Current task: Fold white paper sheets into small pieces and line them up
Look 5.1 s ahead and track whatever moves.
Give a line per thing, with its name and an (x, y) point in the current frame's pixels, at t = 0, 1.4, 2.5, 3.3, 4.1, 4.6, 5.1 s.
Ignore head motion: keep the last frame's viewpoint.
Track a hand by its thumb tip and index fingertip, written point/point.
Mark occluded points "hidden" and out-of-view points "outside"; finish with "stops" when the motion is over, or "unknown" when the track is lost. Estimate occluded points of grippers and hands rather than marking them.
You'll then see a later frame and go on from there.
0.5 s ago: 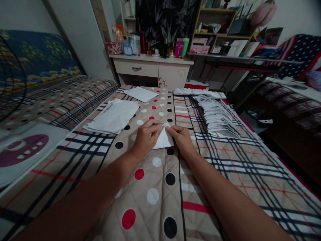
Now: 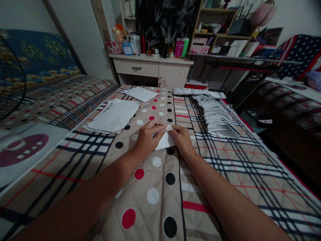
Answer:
white folded paper: (165, 139) (157, 139) (160, 134) stops
left hand: (165, 129)/(169, 128) (159, 123)/(156, 131) (152, 132)/(156, 131) (158, 138)/(157, 134) (154, 129)/(154, 127) (148, 132)/(154, 134) (152, 140)/(157, 139)
right hand: (167, 128)/(171, 136) (160, 133)/(164, 139) (171, 135)/(165, 134) (163, 138)/(166, 132) (169, 131)/(167, 130) (173, 136)/(167, 136) (169, 139)/(165, 138)

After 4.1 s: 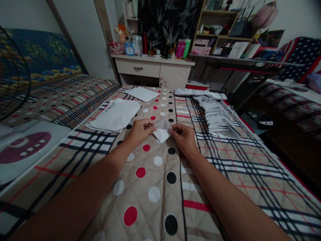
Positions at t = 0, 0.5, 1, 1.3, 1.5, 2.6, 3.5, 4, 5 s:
left hand: (156, 128)/(156, 127) (150, 132)/(156, 134) (154, 139)/(159, 139) (158, 133)/(157, 133) (158, 131)/(157, 131) (158, 132)/(154, 130) (163, 134)/(161, 135) (163, 130)/(165, 128) (162, 125)/(160, 135)
right hand: (170, 131)/(168, 130) (174, 136)/(168, 136) (170, 138)/(166, 138) (168, 133)/(168, 135) (169, 131)/(170, 134) (169, 132)/(171, 132) (163, 131)/(167, 132) (168, 129)/(168, 130) (162, 136)/(167, 144)

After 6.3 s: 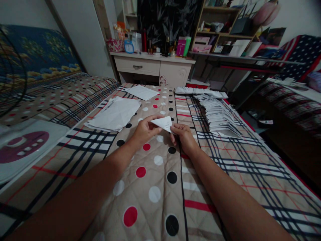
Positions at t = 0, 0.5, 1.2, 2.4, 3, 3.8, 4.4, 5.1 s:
white folded paper: (164, 123) (162, 123) (160, 120) (164, 132) (163, 137) (167, 131) (165, 130) (164, 132)
left hand: (163, 130)/(164, 118) (161, 129)/(162, 117) (155, 124)/(153, 123) (160, 132)/(164, 128) (159, 136)/(166, 129) (169, 143)/(171, 129) (166, 130)/(164, 129) (166, 132)/(164, 131)
right hand: (169, 128)/(172, 135) (167, 128)/(168, 135) (161, 131)/(156, 129) (166, 130)/(166, 135) (167, 135)/(166, 134) (168, 133)/(168, 136) (170, 126)/(167, 129) (164, 130)/(169, 130)

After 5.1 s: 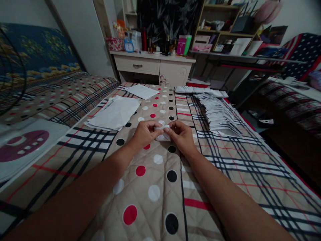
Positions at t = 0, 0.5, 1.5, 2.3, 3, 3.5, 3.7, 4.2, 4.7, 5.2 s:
white folded paper: (164, 131) (164, 127) (153, 133) (161, 132) (164, 128) (163, 130) stops
left hand: (166, 131)/(164, 130) (168, 130)/(165, 128) (154, 114)/(146, 127) (160, 125)/(157, 132) (160, 126)/(161, 127) (163, 125)/(165, 125) (161, 125)/(163, 125) (161, 124)/(163, 121) (162, 126)/(163, 125) (160, 125)/(161, 126)
right hand: (164, 129)/(168, 129) (170, 123)/(172, 127) (155, 139)/(165, 147) (163, 127)/(164, 132) (169, 124)/(168, 122) (167, 126)/(165, 127) (166, 126)/(164, 127) (168, 125)/(165, 126) (167, 127)/(164, 129) (166, 127)/(164, 129)

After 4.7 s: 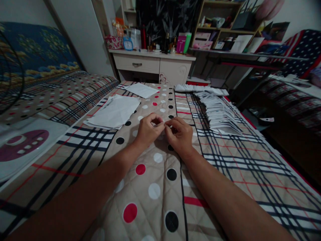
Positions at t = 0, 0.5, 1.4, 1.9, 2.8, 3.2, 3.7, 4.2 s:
white folded paper: (163, 130) (162, 130) (168, 130) (165, 129) (162, 131) (163, 133) (162, 126) (164, 121)
left hand: (161, 124)/(162, 124) (160, 124)/(161, 124) (163, 127)/(163, 126) (161, 131)/(157, 130) (161, 130)/(162, 132) (162, 128)/(156, 131) (155, 118)/(152, 124) (163, 120)/(159, 130)
right hand: (166, 125)/(164, 128) (166, 125)/(164, 128) (176, 121)/(173, 122) unknown

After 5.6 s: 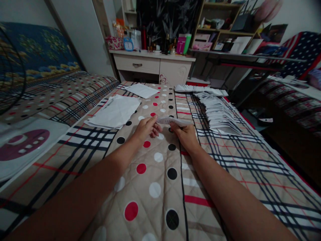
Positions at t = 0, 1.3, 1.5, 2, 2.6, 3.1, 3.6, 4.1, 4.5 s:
white folded paper: (173, 122) (165, 129) (164, 129) (164, 130) (168, 125) (205, 115) (192, 126) (190, 112) (192, 109)
left hand: (159, 114)/(160, 125) (157, 128)/(158, 125) (160, 131)/(159, 125) (159, 129)/(159, 126) (161, 121)/(162, 120) (159, 123)/(161, 125) (159, 125)/(161, 126) (159, 124)/(161, 126) (156, 120)/(157, 122)
right hand: (171, 123)/(172, 131) (173, 127)/(170, 126) (174, 127)/(171, 126) (172, 128)/(170, 129) (177, 125)/(176, 126) (206, 121)/(205, 123) (201, 123)/(200, 124) (198, 108)/(198, 109) (183, 122)/(179, 116)

